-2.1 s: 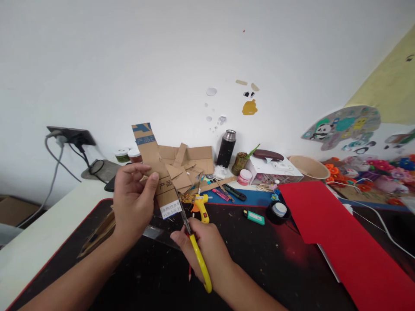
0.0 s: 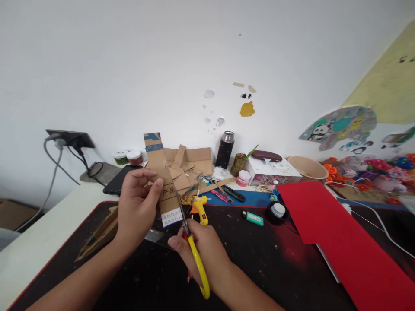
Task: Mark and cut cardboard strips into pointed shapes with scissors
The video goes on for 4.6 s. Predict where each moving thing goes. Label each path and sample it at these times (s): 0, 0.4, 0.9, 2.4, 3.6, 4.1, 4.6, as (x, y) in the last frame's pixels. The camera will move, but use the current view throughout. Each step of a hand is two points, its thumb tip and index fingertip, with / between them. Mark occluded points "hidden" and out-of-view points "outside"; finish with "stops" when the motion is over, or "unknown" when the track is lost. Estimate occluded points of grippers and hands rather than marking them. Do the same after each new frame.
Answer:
printed cardboard strip: (163, 177) (162, 178) (162, 177) (165, 178) (170, 184) stops
left hand: (165, 178)/(154, 177) (164, 179)/(153, 178) (164, 179)/(154, 178) (166, 180)/(156, 178) (172, 186)/(162, 185) stops
right hand: (165, 241)/(179, 245) (166, 239)/(180, 245) (167, 239)/(180, 246) (158, 246)/(176, 246) (167, 237)/(173, 241) (167, 236)/(174, 243) (169, 233)/(174, 243)

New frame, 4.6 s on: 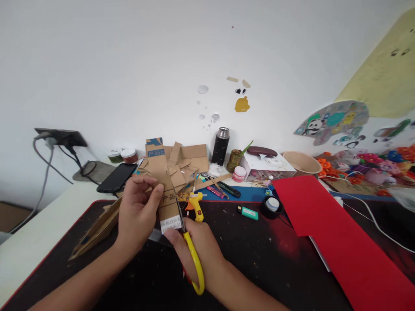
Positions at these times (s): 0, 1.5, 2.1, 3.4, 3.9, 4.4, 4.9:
printed cardboard strip: (163, 181) (172, 184) (166, 196) (175, 203) (195, 196) (192, 218) (191, 220)
red and yellow scissors: (186, 236) (197, 221) (190, 231) (209, 210) (209, 212) (219, 208) (217, 208)
left hand: (166, 184)/(154, 184) (176, 186)/(162, 174) (176, 180)/(169, 173) (189, 196)/(190, 194) (189, 208)/(200, 190) (189, 210)/(193, 188) (194, 214)/(186, 225)
right hand: (163, 230)/(168, 239) (177, 211)/(183, 219) (175, 229)/(180, 234) (199, 192)/(194, 205) (205, 190)/(198, 204) (208, 186)/(209, 217) (206, 187)/(207, 215)

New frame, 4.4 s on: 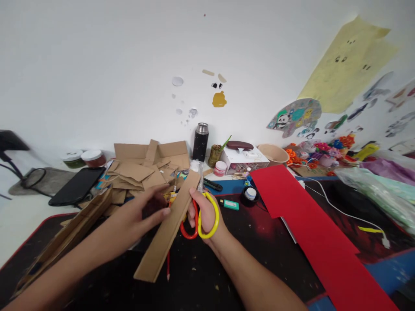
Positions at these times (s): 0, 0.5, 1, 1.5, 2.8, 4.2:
printed cardboard strip: (172, 219) (172, 222) (170, 211) (172, 212) (174, 203) (160, 229)
red and yellow scissors: (201, 205) (199, 205) (193, 211) (192, 211) (194, 209) (184, 219)
left hand: (170, 211)/(173, 188) (175, 215)/(167, 228) (175, 205)/(167, 217) (175, 206)/(170, 216) (179, 215)/(182, 220) unknown
right hand: (189, 184)/(192, 216) (186, 186)/(189, 214) (176, 194)/(183, 213) (174, 197)/(181, 211) (180, 191)/(184, 214) (165, 211)/(168, 220)

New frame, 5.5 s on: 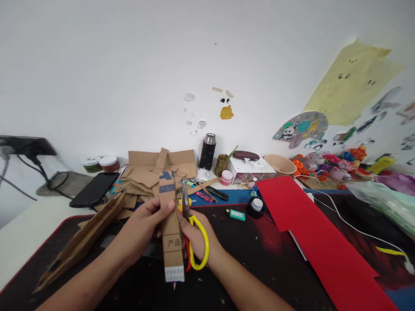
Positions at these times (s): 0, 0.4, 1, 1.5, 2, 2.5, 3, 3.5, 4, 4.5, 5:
printed cardboard strip: (171, 225) (158, 230) (170, 241) (170, 244) (166, 244) (168, 243) (169, 242) (171, 246) (176, 245) stops
left hand: (179, 202)/(177, 205) (171, 192)/(171, 193) (188, 208)/(184, 203) (192, 221)/(185, 208) (187, 217)/(181, 203) (190, 220)/(183, 205) (188, 214)/(182, 205) (189, 215)/(183, 205) (193, 216)/(185, 209) stops
right hand: (174, 212)/(173, 225) (190, 207)/(170, 214) (182, 212)/(169, 215) (179, 212)/(171, 219) (173, 215)/(173, 224) (173, 214)/(170, 223) (176, 214)/(171, 223) (175, 213)/(171, 221) (175, 213)/(170, 221) (172, 213)/(170, 222) (173, 214)/(171, 225)

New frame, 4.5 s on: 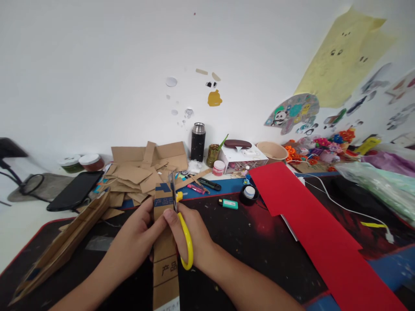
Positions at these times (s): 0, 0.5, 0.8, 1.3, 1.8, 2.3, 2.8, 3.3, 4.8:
printed cardboard strip: (165, 242) (165, 243) (166, 246) (166, 248) (159, 241) (168, 224) (133, 200) (130, 194) (148, 182)
red and yellow scissors: (179, 219) (180, 218) (179, 218) (180, 214) (188, 210) (194, 206) (191, 209) (176, 223) (200, 199)
left hand: (180, 212)/(171, 205) (178, 210)/(171, 204) (178, 209)/(171, 208) (179, 206)/(172, 203) (180, 209)/(179, 224) (183, 228)/(173, 196) (139, 188)/(151, 178) (121, 175)/(141, 174) (125, 173)/(134, 174)
right hand: (157, 209)/(159, 218) (159, 209)/(160, 220) (164, 206)/(159, 222) (168, 202)/(164, 221) (173, 193)/(178, 210) (176, 193)/(180, 205) (177, 190)/(174, 201) (156, 213)/(160, 223) (186, 184)/(193, 200)

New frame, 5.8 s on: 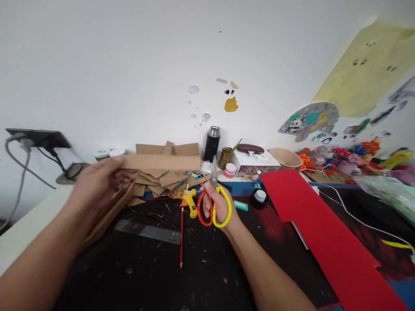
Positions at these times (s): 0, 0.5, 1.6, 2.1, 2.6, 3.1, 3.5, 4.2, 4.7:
printed cardboard strip: (159, 162) (128, 160) (158, 174) (153, 173) (164, 184) (175, 191) (185, 186) (189, 194) (187, 189)
red and yellow scissors: (214, 195) (143, 270) (127, 279) stops
clear plastic ruler: (148, 231) (148, 231) (141, 232) (116, 255) (182, 204) (194, 246) (199, 210) (200, 201) (195, 200)
left hand: (126, 162)/(126, 162) (93, 174)/(93, 173) (126, 160)/(130, 169) (124, 160)/(126, 167) (138, 165)/(137, 170) (150, 172)/(148, 178) (160, 181)/(156, 180) (166, 187)/(159, 185) (179, 202)/(171, 170)
right hand: (206, 179)/(203, 192) (93, 303)/(123, 306) (164, 244)/(173, 232) (155, 261)/(162, 255) (188, 217)/(201, 227) (216, 196)/(221, 207) (232, 184)/(235, 198) (229, 191)/(228, 201) (223, 190)/(229, 208)

